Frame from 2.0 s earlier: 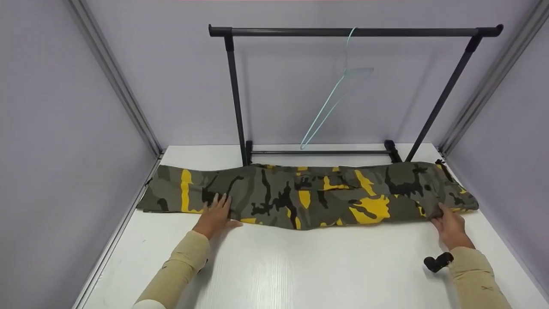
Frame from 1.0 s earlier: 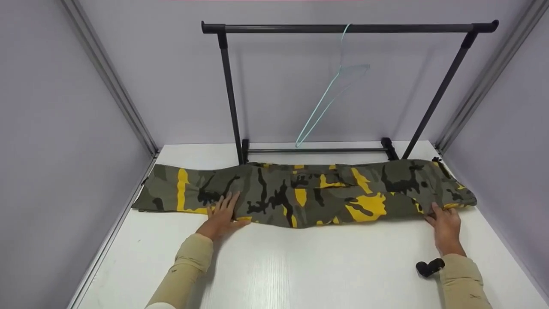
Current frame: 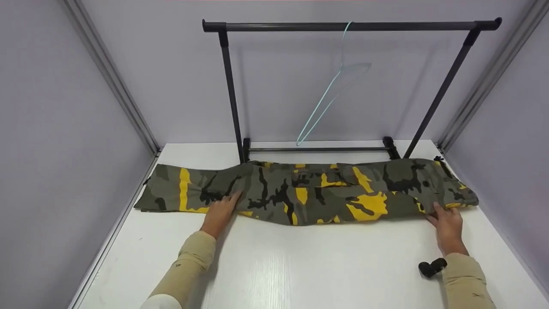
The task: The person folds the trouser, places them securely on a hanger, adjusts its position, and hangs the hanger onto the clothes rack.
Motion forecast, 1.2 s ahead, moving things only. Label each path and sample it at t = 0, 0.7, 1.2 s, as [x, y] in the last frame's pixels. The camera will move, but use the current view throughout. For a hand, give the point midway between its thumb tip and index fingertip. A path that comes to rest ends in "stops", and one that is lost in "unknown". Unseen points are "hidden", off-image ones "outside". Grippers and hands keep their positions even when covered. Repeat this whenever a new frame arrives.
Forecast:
left hand: [233, 199] [228, 199] [212, 188]
right hand: [440, 202] [434, 202] [446, 190]

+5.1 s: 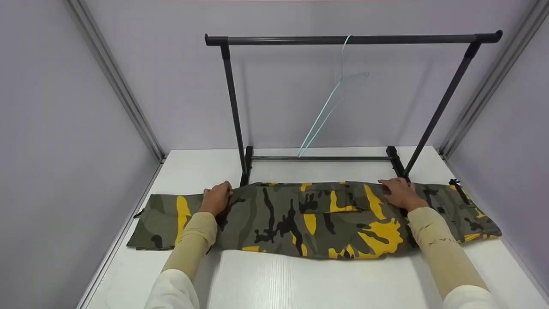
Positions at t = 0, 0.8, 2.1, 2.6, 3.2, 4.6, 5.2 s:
left hand: [230, 192] [228, 180] [182, 214] [182, 215] [182, 215] [166, 218] [147, 227]
right hand: [382, 189] [377, 188] [436, 201] [438, 207] [438, 207] unknown

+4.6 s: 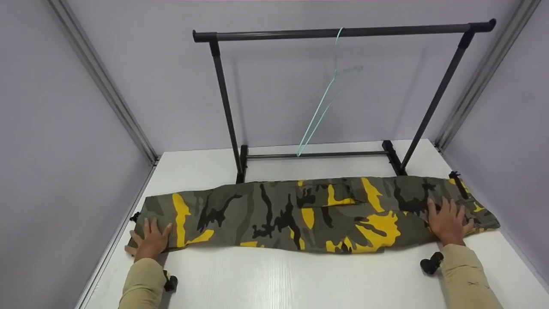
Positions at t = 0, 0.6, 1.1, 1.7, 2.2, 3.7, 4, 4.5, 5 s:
camouflage trousers: [312, 215] [315, 215] [316, 215] [317, 215] [320, 215] [358, 213] [360, 210] [359, 208] hidden
left hand: [160, 223] [141, 233] [137, 232] [144, 219] [173, 191] [313, 215] [296, 215] [258, 222] unknown

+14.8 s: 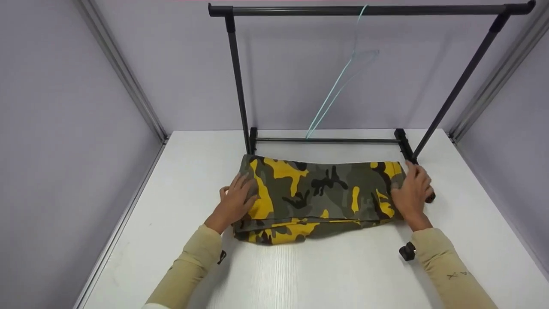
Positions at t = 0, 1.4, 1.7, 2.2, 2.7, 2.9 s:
left hand: [254, 189] [255, 178] stops

